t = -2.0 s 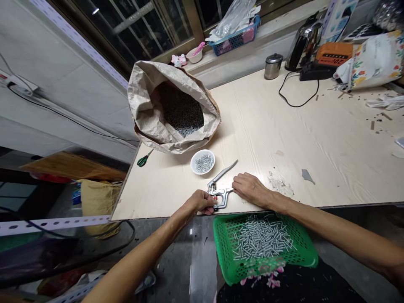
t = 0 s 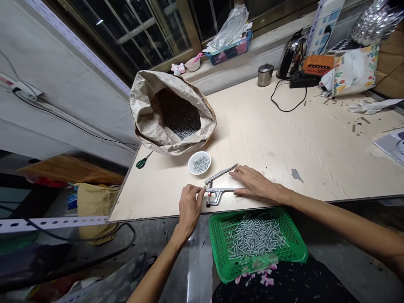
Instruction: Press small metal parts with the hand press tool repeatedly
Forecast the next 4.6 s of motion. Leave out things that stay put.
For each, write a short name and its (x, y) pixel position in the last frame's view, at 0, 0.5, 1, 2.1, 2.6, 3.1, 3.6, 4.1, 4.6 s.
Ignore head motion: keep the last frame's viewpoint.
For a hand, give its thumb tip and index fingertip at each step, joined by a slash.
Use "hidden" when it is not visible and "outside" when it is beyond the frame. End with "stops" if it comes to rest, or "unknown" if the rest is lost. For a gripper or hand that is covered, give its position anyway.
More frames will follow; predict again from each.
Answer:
silver hand press pliers: (218, 190) (217, 191) (216, 187) (232, 171) (229, 174) stops
small metal pin: hidden hidden hidden hidden hidden hidden (206, 168) (220, 178) (219, 183)
left hand: (205, 189)/(206, 191) (209, 198)/(207, 203) (207, 192)/(203, 200) (222, 188)/(222, 187) (224, 204)/(229, 195) (194, 163)/(198, 164) (206, 169)/(207, 169) (220, 177)/(220, 180) (223, 180)/(220, 185)
right hand: (235, 192)/(230, 178) (231, 188)/(231, 190) (230, 188)/(231, 191) (245, 168)/(245, 171) (243, 173)/(244, 175) (243, 173)/(243, 176) (242, 172)/(241, 173) (238, 170)/(242, 174) (238, 171)/(241, 177)

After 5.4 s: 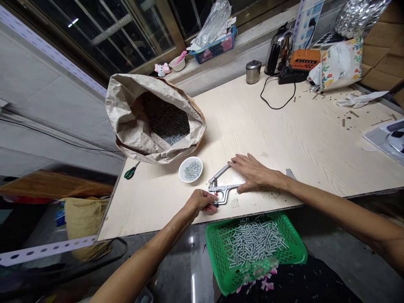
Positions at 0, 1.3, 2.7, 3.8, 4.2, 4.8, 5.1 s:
silver hand press pliers: (223, 189) (232, 182) (221, 191) (220, 193) (220, 192) (221, 192) (221, 195)
small metal pin: hidden hidden hidden hidden hidden (204, 191) (210, 201)
left hand: (223, 197)/(217, 202) (235, 184)/(231, 185) (209, 199)/(212, 201) (198, 168)/(198, 174) (197, 168)/(198, 171) (208, 192)/(207, 191) (212, 200)/(210, 204)
right hand: (238, 192)/(228, 165) (237, 181)/(239, 181) (235, 163)/(234, 169) (236, 164)/(234, 169) (236, 164)/(234, 169) (230, 190)/(232, 188) (235, 191)/(234, 196)

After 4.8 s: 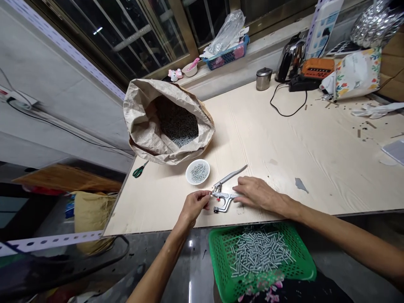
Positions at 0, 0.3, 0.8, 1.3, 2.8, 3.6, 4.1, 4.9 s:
silver hand press pliers: (227, 196) (226, 200) (226, 200) (226, 201) (234, 193) (226, 203) (227, 195) (225, 194)
small metal pin: (210, 194) (215, 204) (217, 208) (219, 211) hidden (215, 209) hidden hidden
left hand: (214, 196)/(212, 194) (218, 204)/(215, 208) (223, 207)/(218, 211) (224, 211)/(219, 214) (239, 202)/(237, 185) (213, 205)/(211, 213) (215, 218)/(214, 222) (200, 175)/(202, 179)
right hand: (236, 195)/(238, 193) (241, 196)/(240, 202) (241, 198)/(239, 204) (237, 203)/(234, 194) (245, 202)/(239, 186) (239, 202)/(237, 196) (238, 191)/(240, 192) (236, 191)/(238, 193)

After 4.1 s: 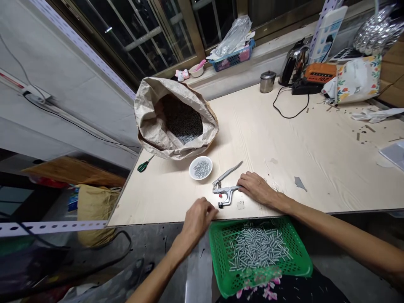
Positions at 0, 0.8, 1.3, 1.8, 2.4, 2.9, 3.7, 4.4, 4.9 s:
small metal pin: hidden hidden (197, 165) (210, 173) (206, 174) (198, 168) (214, 192) (218, 197) (218, 201)
left hand: (215, 211)/(214, 215) (203, 171)/(205, 174) (199, 166)/(198, 168) unknown
right hand: (238, 187)/(240, 188) (237, 187)/(238, 189) (238, 185)/(237, 186) (212, 173)/(207, 171) (203, 172)/(207, 174) (197, 165)/(200, 167) (239, 188)/(241, 191) (243, 189)/(243, 195) (243, 190)/(242, 196)

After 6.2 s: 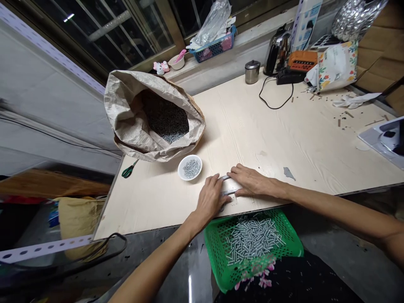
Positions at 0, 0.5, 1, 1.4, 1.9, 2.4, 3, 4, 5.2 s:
silver hand press pliers: (225, 189) (228, 186) (217, 193) (214, 195) (215, 191) (214, 191) (214, 193) (217, 194) (219, 199)
small metal pin: hidden hidden hidden hidden hidden hidden (206, 202) (209, 203) (211, 208)
left hand: (227, 196)/(225, 184) (229, 191)/(228, 187) (212, 188)/(211, 181) (206, 205)/(203, 210) (194, 184)/(196, 183) (190, 170)/(193, 174) (207, 200)/(207, 205) (215, 204)/(207, 209) (215, 210)/(210, 214)
right hand: (235, 194)/(230, 182) (238, 188)/(237, 183) (234, 193)/(228, 179) (226, 188)/(228, 190) (226, 185)/(228, 187) (225, 185)/(227, 186) (229, 189)/(231, 193) (227, 192)/(229, 189) (230, 170)/(229, 177)

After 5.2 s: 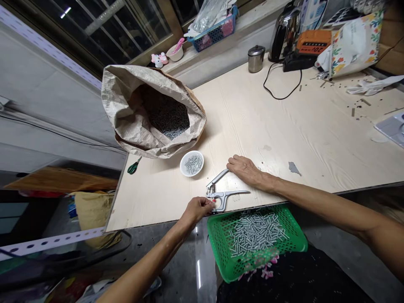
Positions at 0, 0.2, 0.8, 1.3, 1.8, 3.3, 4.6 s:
silver hand press pliers: (222, 194) (222, 195) (222, 195) (222, 194) (232, 185) (229, 181) (226, 183)
left hand: (218, 206)/(212, 209) (220, 206)/(212, 209) (220, 205)/(213, 209) (218, 202)/(212, 209) (236, 192)/(236, 179) (215, 208)/(219, 207) (180, 170)/(185, 171)
right hand: (232, 166)/(232, 172) (232, 166)/(231, 172) (240, 200)/(226, 172) (239, 194)/(234, 180) (243, 193)/(236, 180) (243, 177)/(242, 178) (239, 179)/(237, 181)

